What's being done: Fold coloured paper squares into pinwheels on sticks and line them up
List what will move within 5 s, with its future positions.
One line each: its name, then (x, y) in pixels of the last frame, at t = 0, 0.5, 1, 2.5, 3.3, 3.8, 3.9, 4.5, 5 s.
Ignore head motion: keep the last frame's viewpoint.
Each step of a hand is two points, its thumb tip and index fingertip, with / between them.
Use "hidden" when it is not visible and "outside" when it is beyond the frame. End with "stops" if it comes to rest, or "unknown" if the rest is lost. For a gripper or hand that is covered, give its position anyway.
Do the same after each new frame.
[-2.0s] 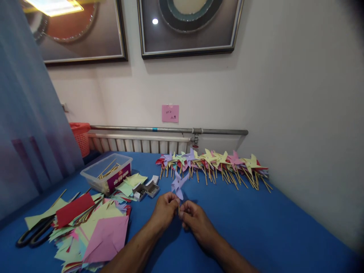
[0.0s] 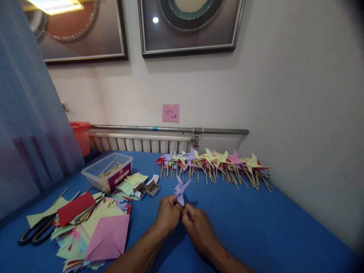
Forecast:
purple paper pinwheel on a stick: (181, 190) (180, 190) (180, 189) (169, 183) (188, 179) (184, 181) (183, 182) (179, 184) (183, 182)
left hand: (184, 205)/(181, 208) (182, 206)/(181, 209) (184, 202)/(180, 206) (176, 191)/(172, 198) (186, 196)/(182, 204) (175, 192)/(175, 198) (175, 192)/(176, 195) (170, 189)/(171, 182) (179, 198)/(182, 194)
right hand: (184, 212)/(186, 220) (184, 214)/(186, 222) (185, 209)/(189, 217) outside (187, 200)/(189, 207) (186, 204)/(186, 210) (185, 205)/(186, 210) (184, 209)/(185, 214) (186, 204)/(186, 210)

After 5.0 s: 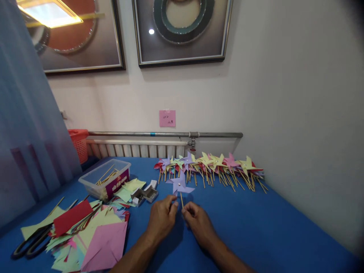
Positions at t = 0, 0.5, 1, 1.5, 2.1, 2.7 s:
purple paper pinwheel on a stick: (180, 186) (178, 186) (179, 185) (182, 183) (185, 180) (217, 159)
left hand: (176, 202)/(179, 198) (170, 197)/(172, 190) (175, 203)/(177, 194) (176, 208)/(178, 211) (176, 212)/(176, 216) (175, 213)/(176, 218)
right hand: (183, 209)/(183, 215) (183, 211)/(183, 215) (183, 210)/(183, 214) (185, 207)/(185, 212) (190, 204)/(189, 204) (222, 176)/(219, 177)

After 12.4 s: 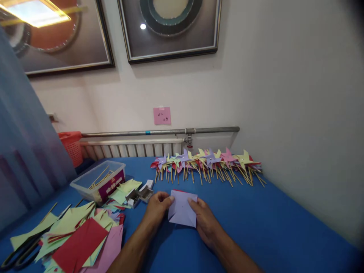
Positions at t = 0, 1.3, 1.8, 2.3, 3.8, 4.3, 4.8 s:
purple paper square: (183, 209) (165, 192) (177, 201) (180, 203) (185, 206) (182, 207) (179, 211)
red paper square: (181, 191) (176, 228) (174, 238) stops
right hand: (185, 195)/(183, 195) (178, 201)/(181, 210) (182, 195)/(181, 197) (183, 196)/(177, 194) (182, 200)/(182, 196) (181, 203)/(181, 199) (178, 206)/(176, 197)

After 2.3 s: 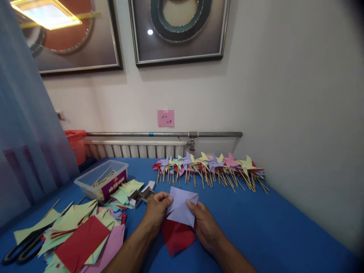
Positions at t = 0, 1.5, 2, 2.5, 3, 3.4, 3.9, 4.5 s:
purple paper square: (183, 206) (187, 210) (184, 211) (181, 214) stops
left hand: (176, 196)/(172, 200) (177, 207)/(184, 210) (181, 206)/(177, 209) (181, 209)/(173, 211) (181, 212)/(177, 210) (180, 211)/(176, 212) (180, 214)/(178, 213) (181, 211)/(180, 212)
right hand: (186, 199)/(179, 197) (184, 204)/(184, 200) (183, 206)/(183, 202) (180, 210)/(178, 201) (179, 210)/(179, 203) (186, 199)/(186, 205) (180, 208)/(183, 205) (178, 208)/(183, 206)

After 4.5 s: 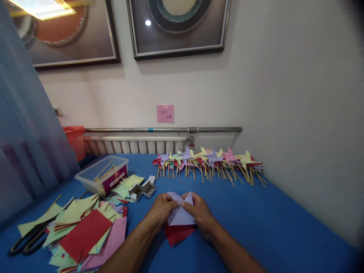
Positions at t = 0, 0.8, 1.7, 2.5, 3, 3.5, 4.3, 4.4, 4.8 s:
purple paper square: (181, 209) (182, 208) (172, 197) (178, 201) (178, 201) (174, 197) (180, 205) stops
left hand: (181, 204)/(180, 204) (184, 199)/(177, 204) (172, 191)/(169, 192) (181, 198)/(180, 197) (183, 199)/(181, 199) (175, 193)/(172, 196) (180, 201)/(178, 203) (181, 201)/(178, 203) (183, 203)/(182, 204)
right hand: (179, 200)/(183, 199) (181, 198)/(183, 198) (175, 212)/(174, 190) (181, 199)/(185, 208) (181, 201)/(185, 208) (185, 200)/(180, 202) (180, 202)/(179, 201) (179, 202)/(179, 196) (178, 202)/(180, 188)

